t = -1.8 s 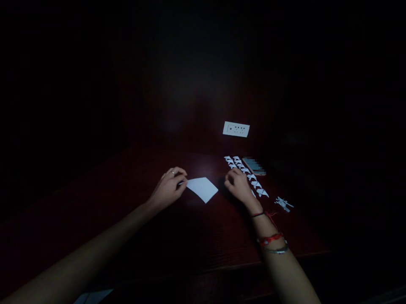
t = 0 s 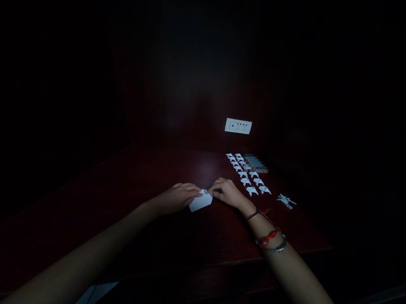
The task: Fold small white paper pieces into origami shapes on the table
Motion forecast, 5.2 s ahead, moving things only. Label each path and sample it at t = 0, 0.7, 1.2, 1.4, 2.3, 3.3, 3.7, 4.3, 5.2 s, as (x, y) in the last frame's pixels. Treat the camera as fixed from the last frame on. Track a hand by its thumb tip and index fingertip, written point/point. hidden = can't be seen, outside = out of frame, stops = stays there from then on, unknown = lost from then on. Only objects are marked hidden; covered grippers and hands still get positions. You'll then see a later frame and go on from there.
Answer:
white origami paper: (200, 200) (200, 201) (200, 201) (200, 201) (201, 200) (197, 199) (197, 205) (194, 194) (201, 199)
left hand: (195, 197)/(204, 195) (195, 201)/(206, 195) (195, 200)/(206, 195) (194, 201)/(206, 195) (193, 200)/(207, 196) (199, 187)/(201, 189) (200, 190)/(202, 192) (192, 182)/(192, 185) (198, 190)/(200, 186)
right hand: (213, 193)/(208, 194) (215, 197)/(207, 200) (214, 198)/(207, 199) (215, 198)/(206, 200) (215, 195)/(211, 196) (207, 188)/(206, 187) (207, 191)/(206, 193) (212, 185)/(211, 182) (210, 188)/(209, 176)

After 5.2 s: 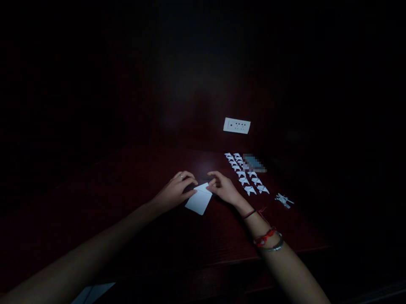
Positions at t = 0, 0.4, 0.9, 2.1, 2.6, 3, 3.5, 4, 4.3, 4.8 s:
white origami paper: (199, 198) (205, 201) (206, 192) (207, 193) (208, 191) (204, 194) stops
left hand: (196, 190)/(198, 186) (197, 195)/(203, 191) (199, 204)/(205, 198) (195, 201)/(203, 198) (195, 202)/(202, 198) (194, 202)/(202, 197) (194, 201)/(205, 195) stops
right hand: (208, 188)/(207, 176) (209, 188)/(206, 175) (213, 188)/(216, 177) (213, 191)/(214, 185) (215, 187)/(213, 176) (214, 195)/(206, 195) (215, 197)/(208, 198) (218, 199)/(206, 200) (217, 192)/(206, 193) (214, 193)/(212, 195)

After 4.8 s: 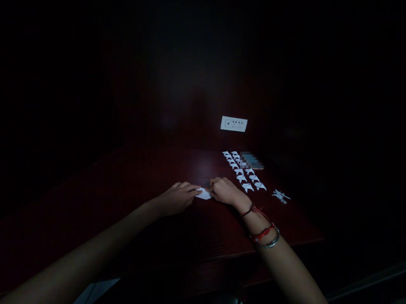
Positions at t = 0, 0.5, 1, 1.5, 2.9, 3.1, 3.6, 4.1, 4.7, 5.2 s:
white origami paper: (204, 193) (205, 193) (203, 194) (199, 187) (192, 180) (189, 180) (203, 189) (204, 195) stops
left hand: (194, 198)/(205, 192) (196, 197)/(203, 195) (197, 196)/(201, 185) (195, 184)/(195, 186) (182, 171)/(183, 174) (180, 170)/(182, 173) (194, 192)/(192, 192) (196, 201)/(201, 201) (194, 199)/(196, 200) (192, 201)/(198, 201)
right hand: (212, 191)/(210, 193) (220, 186)/(216, 187) (208, 193)/(207, 191) (206, 186)/(205, 186) (213, 183)/(211, 184) (212, 180)/(210, 180) (210, 183)/(210, 181) (208, 188)/(201, 186) (206, 194)/(203, 195) (205, 194)/(204, 195)

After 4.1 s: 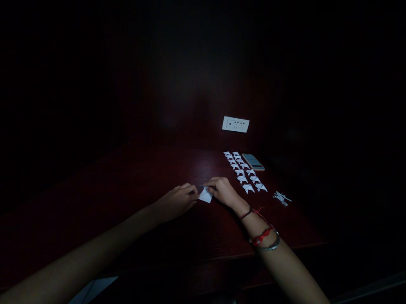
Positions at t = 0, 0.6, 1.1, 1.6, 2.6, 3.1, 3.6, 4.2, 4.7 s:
white origami paper: (205, 195) (204, 196) (204, 196) (203, 196) (204, 196) (205, 196) (205, 197) (204, 198) (199, 187)
left hand: (197, 201)/(201, 201) (194, 199)/(197, 200) (192, 201)/(198, 201) (188, 203)/(204, 200) (192, 200)/(201, 198) (196, 199)/(207, 194) (196, 201)/(208, 195) (197, 189)/(203, 181) (196, 183)/(198, 185)
right hand: (209, 189)/(202, 187) (207, 194)/(204, 196) (206, 194)/(204, 196) (205, 197)/(200, 197) (209, 194)/(206, 196) (212, 197)/(211, 197) (216, 193)/(213, 194) (209, 192)/(207, 193) (203, 185)/(202, 184)

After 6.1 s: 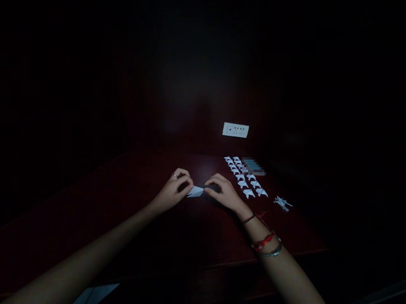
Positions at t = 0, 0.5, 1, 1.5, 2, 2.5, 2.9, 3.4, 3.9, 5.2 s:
white origami paper: (195, 192) (203, 186) (202, 186) (200, 187) (201, 188) (200, 183) (198, 183) (194, 185) (197, 188) (197, 191)
left hand: (192, 185)/(192, 188) (195, 189)/(196, 189) (194, 189)/(194, 190) (196, 191)/(197, 187) (196, 189)/(196, 186) (194, 183)/(193, 188) (192, 182)/(192, 186) (188, 181)/(188, 186) (191, 183)/(192, 188) (193, 197)/(189, 187)
right hand: (209, 189)/(207, 187) (210, 185)/(206, 180) (210, 184)/(206, 178) (207, 187)/(209, 168) (208, 186)/(206, 171) (207, 190)/(207, 170) (203, 194)/(202, 192) (203, 200)/(196, 192) (200, 199)/(200, 196) (204, 201)/(203, 181)

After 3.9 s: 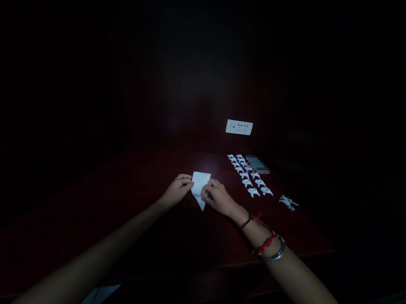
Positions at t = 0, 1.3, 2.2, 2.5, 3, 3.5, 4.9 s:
white origami paper: (200, 187) (200, 190) (202, 194) (202, 196) (202, 196) (202, 196) (202, 200)
left hand: (194, 182)/(195, 187) (197, 196)/(193, 185) (196, 197)/(199, 188) (196, 197)/(200, 190) (197, 197)/(198, 191) (200, 192)/(201, 186) (196, 189)/(197, 188)
right hand: (204, 198)/(204, 195) (207, 200)/(206, 180) (211, 196)/(207, 193) (208, 194)/(206, 191) stops

